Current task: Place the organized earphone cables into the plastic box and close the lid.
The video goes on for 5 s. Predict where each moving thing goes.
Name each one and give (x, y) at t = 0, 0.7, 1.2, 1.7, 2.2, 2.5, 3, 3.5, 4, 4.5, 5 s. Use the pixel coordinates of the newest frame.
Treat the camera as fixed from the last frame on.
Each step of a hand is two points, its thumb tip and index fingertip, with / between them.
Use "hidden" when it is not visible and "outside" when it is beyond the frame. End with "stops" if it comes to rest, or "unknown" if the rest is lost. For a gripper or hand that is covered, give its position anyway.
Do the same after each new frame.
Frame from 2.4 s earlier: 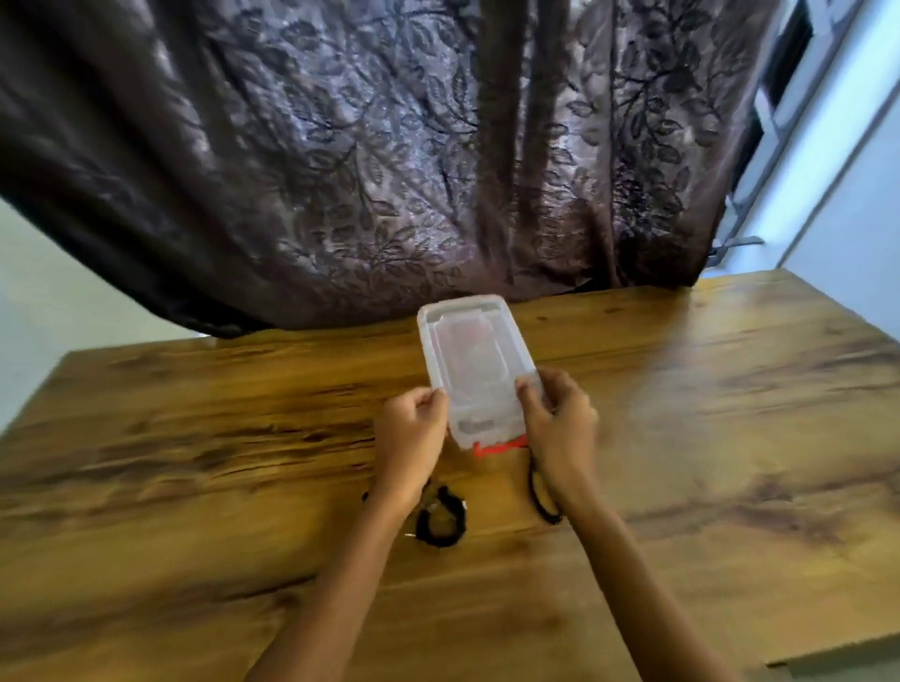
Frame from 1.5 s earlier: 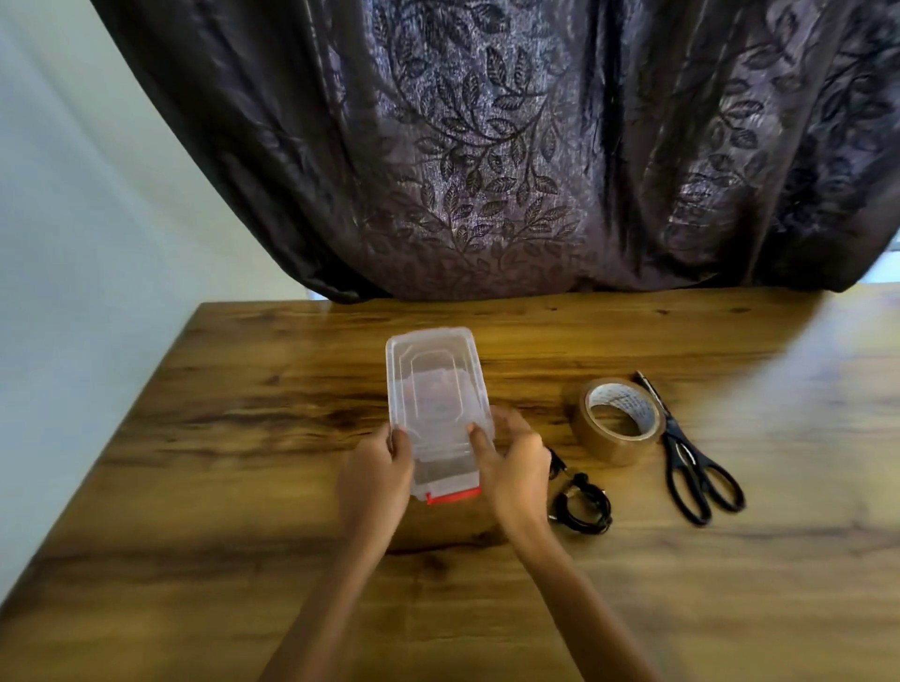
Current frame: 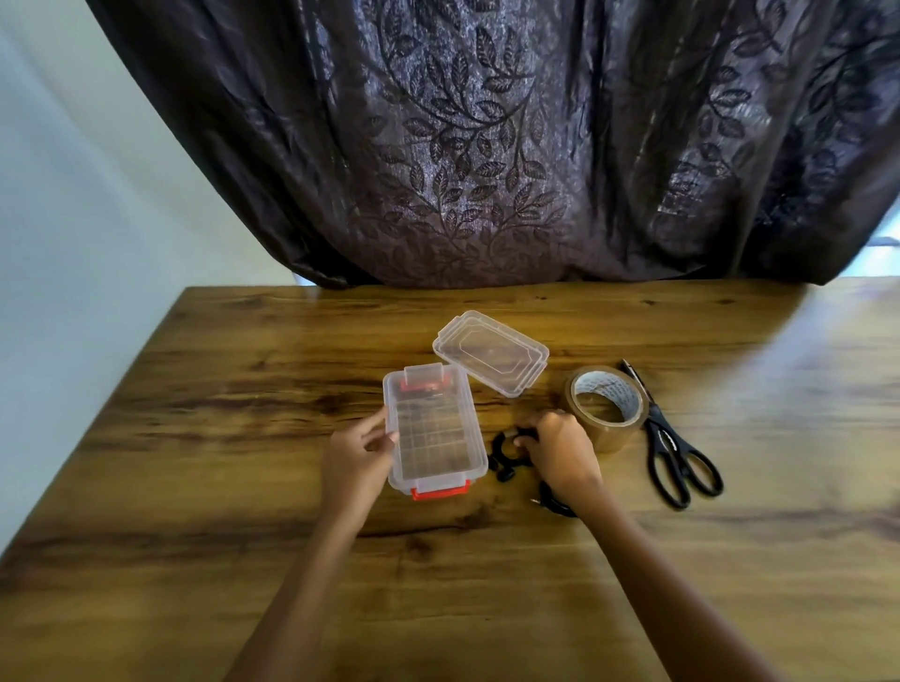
clear plastic lid: (491, 353) (491, 353) (491, 353) (491, 353) (491, 353) (491, 353) (491, 353) (491, 353) (491, 353) (489, 351) (481, 306)
coiled black earphone cable: (510, 451) (500, 394) (424, 460) (421, 468) (431, 463) stops
coiled black earphone cable: (557, 501) (557, 501) (557, 501) (557, 501) (557, 501) (557, 501) (560, 473) (433, 409) (415, 419) (423, 417) (423, 417)
right hand: (518, 438)/(528, 436) (520, 371)/(519, 363) (435, 431)/(428, 432) (434, 444)/(435, 443) (468, 418)/(465, 407) (555, 459)/(566, 450) (564, 457)/(570, 446) (439, 391)/(443, 390) (427, 399)/(432, 394) (510, 395)/(507, 392) (509, 342)/(510, 348)

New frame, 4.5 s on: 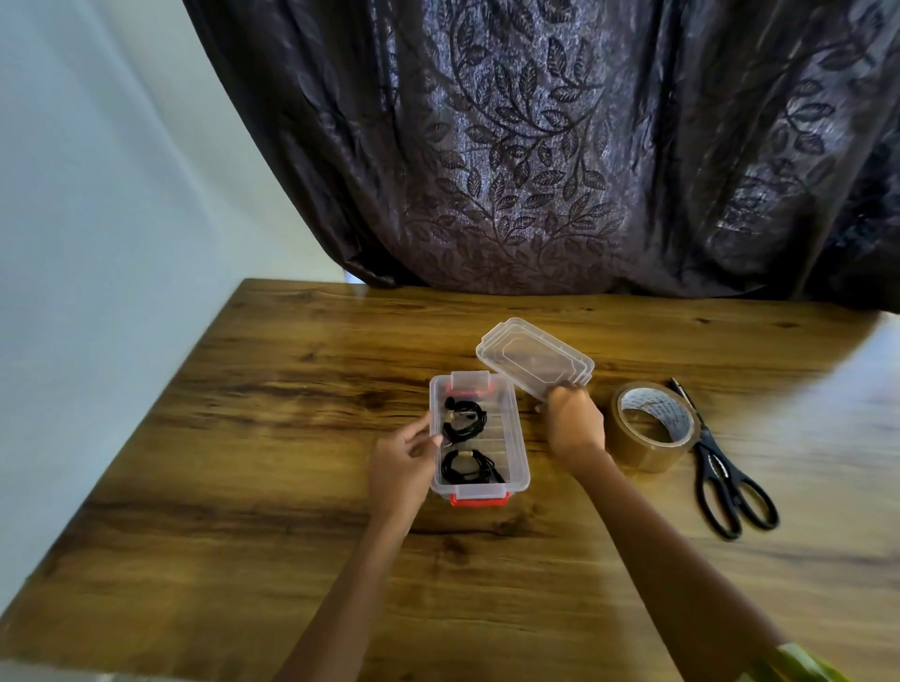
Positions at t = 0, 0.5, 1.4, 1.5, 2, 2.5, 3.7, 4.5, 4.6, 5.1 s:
clear plastic lid: (534, 359) (533, 313) (479, 424) stops
left hand: (437, 435)/(428, 408) (437, 435)/(428, 408) (453, 439)/(432, 424) (455, 440)/(430, 423) (454, 438)/(430, 427) (455, 441)/(435, 430) (453, 440)/(431, 430) (457, 409)/(426, 404) (456, 412)/(431, 406) (458, 414)/(442, 411)
right hand: (553, 405)/(550, 402) (559, 352)/(559, 357) (536, 458)/(525, 452) (533, 453)/(525, 450) (522, 457)/(527, 454) (518, 506)/(512, 452) (499, 491)/(507, 457) (521, 359)/(527, 363) (513, 349)/(527, 364) (492, 363)/(488, 373)

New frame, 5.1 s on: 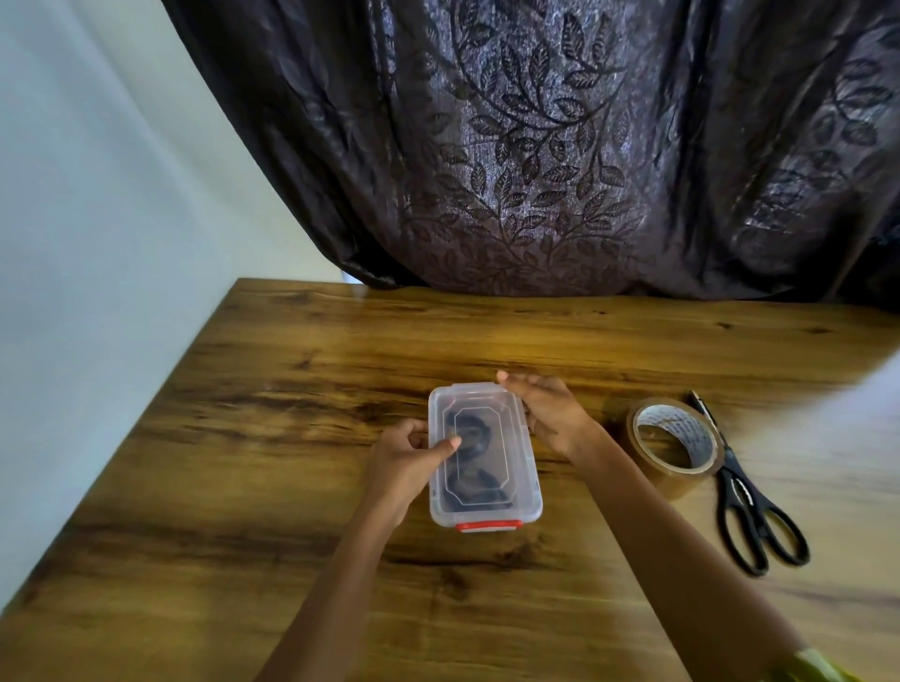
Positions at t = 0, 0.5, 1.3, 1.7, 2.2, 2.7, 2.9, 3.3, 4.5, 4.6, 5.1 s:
clear plastic box with red latches: (484, 458) (483, 457) (481, 457) (481, 456) (518, 433) (750, 393) outside outside outside outside outside
clear plastic lid: (484, 453) (483, 453) (481, 453) (481, 452) (518, 429) (753, 389) outside outside outside outside outside
coiled black earphone cable: (477, 487) (477, 487) (477, 487) (475, 485) (506, 470) (762, 432) outside outside outside hidden hidden
coiled black earphone cable: (470, 436) (470, 436) (470, 436) (469, 437) (504, 412) (746, 371) outside outside outside outside outside
left hand: (459, 434)/(442, 430) (460, 432)/(443, 428) (459, 432)/(438, 430) (437, 436)/(442, 452) (475, 414)/(477, 423) (746, 376)/(760, 388) outside outside outside outside outside
right hand: (496, 377)/(492, 387) (497, 376)/(487, 373) (516, 397)/(513, 383) (529, 465)/(522, 460) (570, 455)/(560, 447) (853, 419)/(831, 409) outside outside outside outside outside

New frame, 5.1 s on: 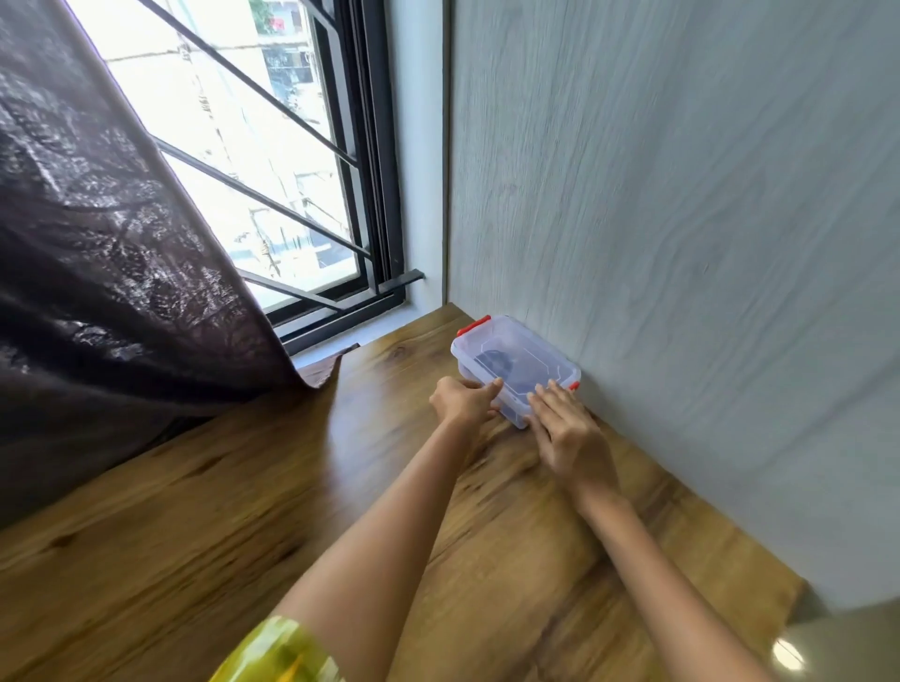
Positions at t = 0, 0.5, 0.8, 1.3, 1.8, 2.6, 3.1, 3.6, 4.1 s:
roll of brown packing tape: outside outside outside outside outside (338, 613) (545, 518) (577, 502) (581, 489)
black scissors: outside outside outside outside outside (509, 560) (640, 481) (636, 479) (637, 474)
left hand: (502, 379)/(490, 392) (383, 493)/(376, 481) outside outside outside outside/(267, 591) (598, 573)/(497, 488) (625, 549)/(528, 472) (635, 540)/(533, 460)
right hand: (531, 416)/(536, 397) (408, 503)/(401, 477) outside outside outside (502, 660)/(524, 583) (648, 542)/(674, 484) (648, 530)/(667, 484) (648, 522)/(670, 487)

